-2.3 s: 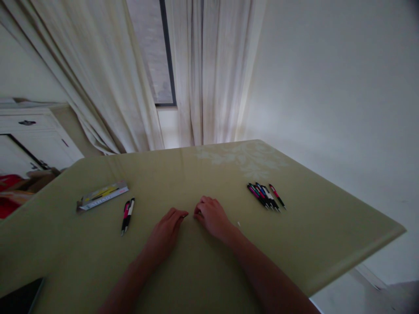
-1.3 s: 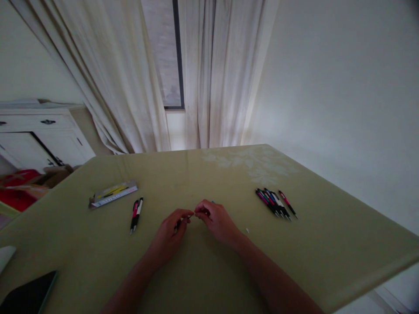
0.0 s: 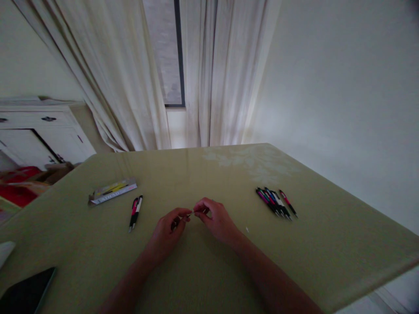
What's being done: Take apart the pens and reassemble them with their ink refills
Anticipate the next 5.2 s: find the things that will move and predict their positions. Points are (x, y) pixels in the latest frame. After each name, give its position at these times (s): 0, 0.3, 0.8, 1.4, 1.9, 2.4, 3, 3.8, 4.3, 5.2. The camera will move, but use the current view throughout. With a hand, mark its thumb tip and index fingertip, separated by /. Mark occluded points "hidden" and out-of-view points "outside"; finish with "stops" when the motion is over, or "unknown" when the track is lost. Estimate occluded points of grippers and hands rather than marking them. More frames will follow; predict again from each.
black pen grip section: hidden hidden hidden hidden (209, 217) (195, 218) (193, 216) (194, 214) (192, 214) (183, 221)
thin ink refill: (187, 215) (187, 216) (185, 222) (197, 192) (213, 179) (212, 181) (209, 190) (202, 202) (199, 206) (192, 216)
left hand: (187, 217)/(192, 213) (186, 218)/(192, 214) (191, 221)/(191, 221) (188, 214)/(191, 207) (212, 215)/(210, 217) (190, 222)/(193, 219) (191, 220)/(196, 214) (193, 218)/(196, 213) (189, 218)/(196, 210) (187, 220)/(195, 216)
right hand: (196, 213)/(195, 212) (196, 212)/(195, 212) (195, 221)/(192, 219) (203, 201)/(201, 200) (212, 191)/(212, 188) (210, 194)/(211, 191) (200, 202)/(204, 202) (199, 203)/(200, 203) (200, 202)/(198, 203) (195, 208)/(197, 218)

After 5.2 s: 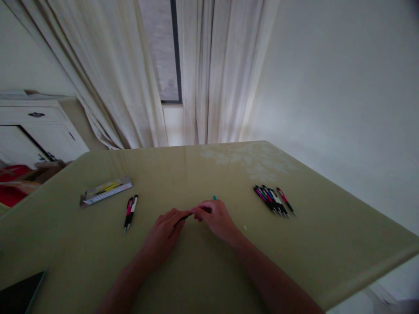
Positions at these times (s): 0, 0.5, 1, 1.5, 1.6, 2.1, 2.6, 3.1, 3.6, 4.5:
green pen barrel: (215, 199) (216, 201) (213, 201) (212, 205) (212, 206) (213, 204) (211, 202) (195, 212) (183, 221) (186, 216)
black pen grip section: (179, 221) (176, 218) (175, 219) (175, 218) (176, 218) (177, 218) (178, 215) (172, 217) (170, 215) (176, 222)
thin ink refill: (189, 215) (186, 211) (185, 211) (184, 212) (185, 212) (186, 211) (186, 210) (181, 210) hidden hidden
small white pen insert: (245, 227) (245, 227) (245, 227) (245, 227) (245, 227) (245, 227) (245, 227) (245, 227) (244, 226) (190, 213)
left hand: (183, 220)/(192, 215) (182, 217)/(186, 214) (180, 216)/(184, 213) (180, 217)/(184, 214) (180, 217)/(184, 214) (180, 218)/(185, 214) (179, 217)/(184, 215) (187, 210)/(188, 209) (185, 207)/(184, 212) (193, 216)/(191, 216)
right hand: (192, 207)/(194, 217) (215, 206)/(217, 202) (214, 203)/(210, 203) (213, 208)/(208, 206) (212, 208)/(208, 206) (214, 206)/(210, 206) (213, 204)/(208, 202) (189, 212)/(194, 209) (247, 217)/(247, 219) (191, 209)/(194, 209)

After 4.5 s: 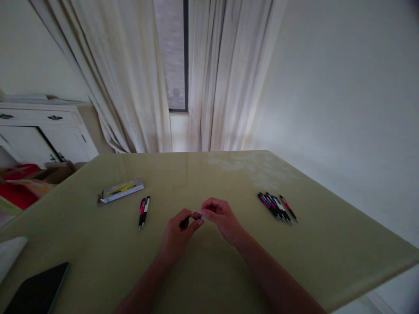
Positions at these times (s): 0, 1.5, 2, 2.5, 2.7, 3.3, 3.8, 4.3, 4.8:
green pen barrel: (196, 217) (203, 209) (203, 211) (203, 214) (206, 210) stops
black pen grip section: (185, 223) (179, 218) (181, 218) (179, 222) (184, 214) stops
left hand: (202, 219)/(198, 218) (188, 213)/(191, 209) (189, 216)/(192, 213) (190, 215)/(189, 216) (190, 214)/(190, 212) (190, 215)/(188, 213) (189, 214)/(188, 209) (190, 216)/(189, 212) (191, 214)/(190, 213)

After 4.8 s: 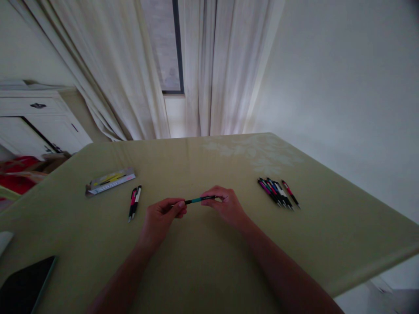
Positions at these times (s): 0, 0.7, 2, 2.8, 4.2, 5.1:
green pen barrel: (201, 199) (200, 201) (201, 200) (201, 193) (296, 190) (289, 189)
black pen grip section: (181, 203) (182, 205) (182, 204) (183, 202) hidden (297, 201)
white pen barrel: (138, 194) (138, 194) (138, 194) (138, 194) (146, 193) (202, 208)
black pen grip section: (134, 208) (134, 208) (134, 208) (134, 208) hidden (190, 210)
left hand: (185, 203)/(185, 202) (185, 203)/(185, 202) (186, 202)/(185, 203) (185, 204)/(184, 200) (146, 198)/(141, 198) (189, 211)/(192, 211)
right hand: (200, 201)/(200, 198) (200, 200)/(200, 201) (200, 199)/(200, 199) (203, 195)/(205, 180) (290, 184)/(289, 188) (198, 210)/(198, 216)

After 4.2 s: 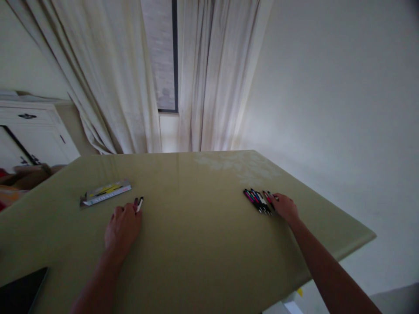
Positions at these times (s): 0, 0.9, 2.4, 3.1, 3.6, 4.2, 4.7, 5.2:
white pen barrel: (139, 205) (196, 213) (195, 212) (194, 213) (197, 209) (207, 202) stops
black pen grip section: hidden (185, 217) (180, 220) (181, 223) (177, 219) (172, 220) (174, 221) (170, 220)
thin ink refill: hidden hidden hidden hidden (185, 216) (182, 215) (186, 217) (192, 211)
left hand: (139, 210)/(133, 211) (182, 219)/(185, 221) (182, 220)/(182, 221) (180, 218)/(183, 218) (177, 219)/(183, 218) (178, 218)/(180, 218) (182, 220)/(182, 217) (177, 216)/(179, 219)
right hand: (270, 194)/(270, 198) (191, 219)/(191, 225) (191, 218)/(190, 220) (190, 220)/(190, 220) (194, 215)/(190, 216) (206, 207)/(204, 205) (193, 215)/(193, 216) (200, 207)/(200, 208)

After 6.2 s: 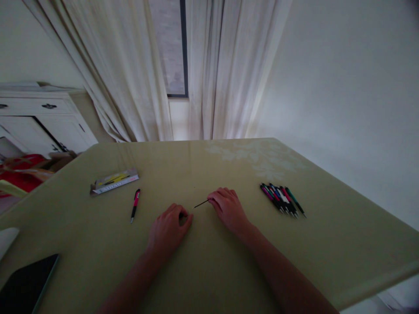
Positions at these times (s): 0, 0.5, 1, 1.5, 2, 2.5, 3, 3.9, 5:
black pen grip section: (181, 216) (183, 217) (172, 219) (202, 215) (206, 205) stops
thin ink refill: (202, 203) (197, 212) (173, 208) (175, 216) (176, 218) (175, 214) (175, 214) (185, 203) (199, 202)
left hand: (190, 214)/(185, 219) (195, 215)/(190, 219) (176, 216)/(172, 224) (189, 209)/(193, 210) (178, 203)/(177, 202) (165, 203)/(161, 217) (163, 204)/(158, 219) (179, 206)/(179, 210) (185, 205)/(189, 206)
right hand: (209, 199)/(208, 201) (206, 206)/(202, 207) (210, 201)/(208, 199) (194, 217)/(195, 218) (204, 211)/(208, 212) (218, 192)/(223, 202) (235, 180)/(242, 192) (209, 198)/(212, 199) (209, 199)/(210, 202)

